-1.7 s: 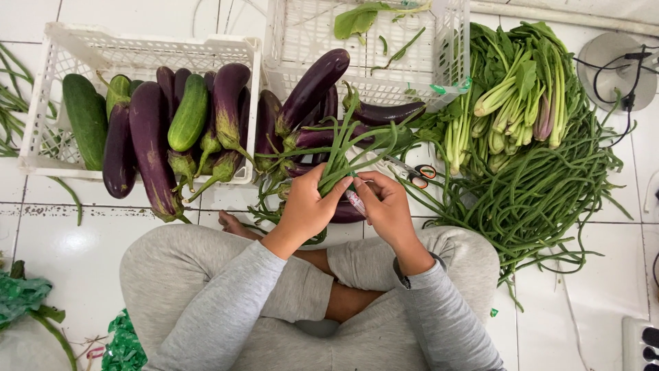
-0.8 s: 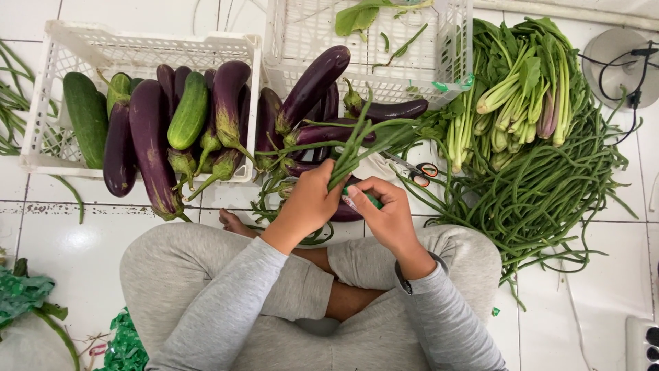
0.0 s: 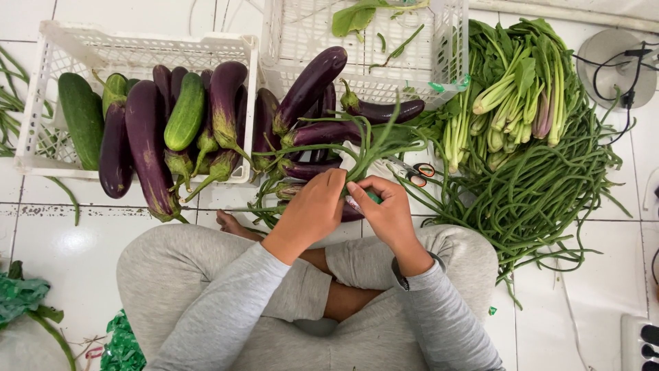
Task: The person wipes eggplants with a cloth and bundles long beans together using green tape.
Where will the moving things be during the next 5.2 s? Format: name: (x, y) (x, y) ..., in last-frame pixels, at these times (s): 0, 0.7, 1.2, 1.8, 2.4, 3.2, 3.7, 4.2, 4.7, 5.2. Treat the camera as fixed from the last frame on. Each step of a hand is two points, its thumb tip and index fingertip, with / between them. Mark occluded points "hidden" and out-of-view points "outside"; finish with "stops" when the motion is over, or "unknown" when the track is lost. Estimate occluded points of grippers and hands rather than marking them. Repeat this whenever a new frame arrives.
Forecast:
roll of green tape: (362, 201) (369, 199) (370, 201) (367, 199) (361, 201) (352, 191) (324, 167) (329, 164) (330, 166) (333, 170)
left hand: (341, 199)/(344, 176) (347, 192)/(346, 174) (348, 194)/(345, 171) (342, 183)/(349, 173) (338, 176)/(347, 181) (336, 164)/(356, 167) (339, 175)/(356, 168) (352, 189)/(355, 162) (361, 194)/(347, 145) (348, 187)/(357, 162)
right hand: (351, 185)/(349, 195) (347, 185)/(347, 191) (358, 184)/(347, 187) (351, 185)/(346, 184) (352, 186)/(349, 177) (357, 185)/(352, 172) (349, 186)/(354, 176) (362, 180)/(349, 189) (367, 180)/(354, 179) (365, 183)/(356, 189)

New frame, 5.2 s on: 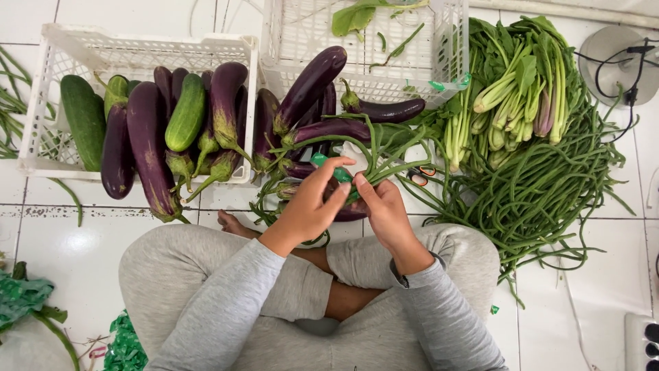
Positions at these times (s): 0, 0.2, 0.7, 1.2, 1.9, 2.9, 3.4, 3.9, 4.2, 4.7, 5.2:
bundle of long beans: (358, 185) (357, 188) (355, 188) (354, 189) (350, 191) (348, 175) (342, 182) (343, 175) (339, 176) (330, 180) (339, 182)
roll of green tape: (332, 169) (330, 165) (328, 160) (331, 165) (380, 200) (342, 212) (372, 193) (375, 192) (373, 202) (349, 210) (351, 212)
left hand: (347, 185)/(356, 161) (344, 176)/(347, 158) (339, 175)/(335, 156) (349, 189)/(349, 168) (365, 215)/(382, 206) (337, 191)/(343, 191) (347, 197)/(337, 174) (339, 184)/(348, 189) (339, 177)/(347, 191) (339, 185)/(333, 184) (346, 193)/(341, 183)
right hand: (365, 181)/(356, 188) (364, 184)/(357, 188) (360, 183)/(356, 185) (354, 179)/(346, 183) (366, 170)/(350, 180) (389, 180)/(372, 187) (397, 209)/(379, 211) (395, 208)/(379, 210) (396, 223)/(378, 215) (375, 245)/(360, 220) (416, 181)/(424, 171)

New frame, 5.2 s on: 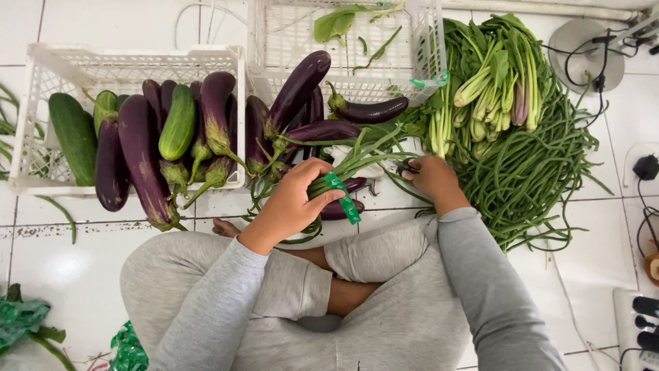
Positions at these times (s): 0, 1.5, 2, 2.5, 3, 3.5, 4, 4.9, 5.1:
bundle of long beans: (334, 179) (352, 205) (355, 208) (355, 204) (355, 201) (354, 201) (366, 200) outside outside
roll of green tape: (347, 207) (353, 229) (354, 232) (352, 233) (352, 232) (351, 233) (349, 232) stops
black and orange scissors: (406, 168) (402, 209) (400, 213) (401, 213) (423, 195) hidden hidden (407, 213) (407, 213)
left hand: (341, 189)/(336, 180) (352, 222)/(350, 202) (357, 228)/(355, 203) (353, 228)/(354, 198) (357, 229)/(353, 196) (356, 230)/(352, 196) (352, 228)/(348, 196) stops
right hand: (406, 176)/(413, 167) (412, 213)/(401, 205) (406, 215)/(397, 209) (409, 219)/(403, 213) (416, 202)/(419, 194) (377, 206)/(376, 171) (366, 208)/(369, 194) outside outside

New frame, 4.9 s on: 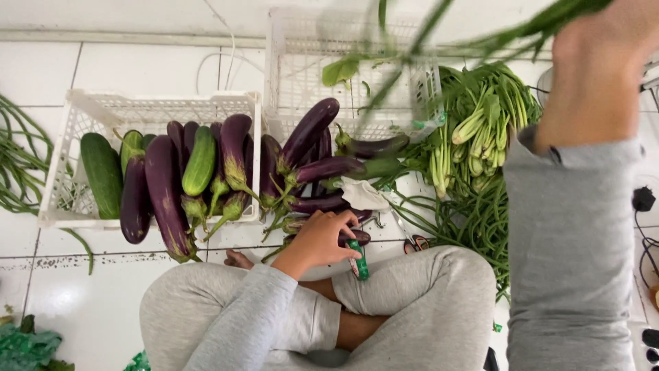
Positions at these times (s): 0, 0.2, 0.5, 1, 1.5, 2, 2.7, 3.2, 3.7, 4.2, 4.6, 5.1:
bundle of long beans: (551, 19) (490, 34) (409, 71) (447, 58) (416, 52) (436, 42) (421, 79) (431, 89) stops
roll of green tape: (357, 262) (356, 261) (356, 259) (357, 258) (356, 258) (358, 257) (358, 257) (360, 255) (364, 267) (362, 267) (351, 264) (391, 278)
left hand: (360, 259)/(356, 231) (360, 260)/(355, 233) (359, 259)/(356, 232) (361, 257)/(358, 231) (359, 256)/(357, 232) (361, 257)/(356, 233) (359, 255)/(358, 231) (363, 254)/(364, 234) (357, 259)/(378, 240) (355, 258)/(365, 232) (341, 256)/(347, 225) (367, 261)/(386, 234)
right hand: outside/(630, 6) outside (410, 73)/(410, 77) (460, 11)/(452, 13) (409, 67)/(414, 52) (424, 47)/(424, 43) (413, 92)/(431, 79) (437, 107)/(451, 88) (528, 313)/(528, 299) outside outside outside

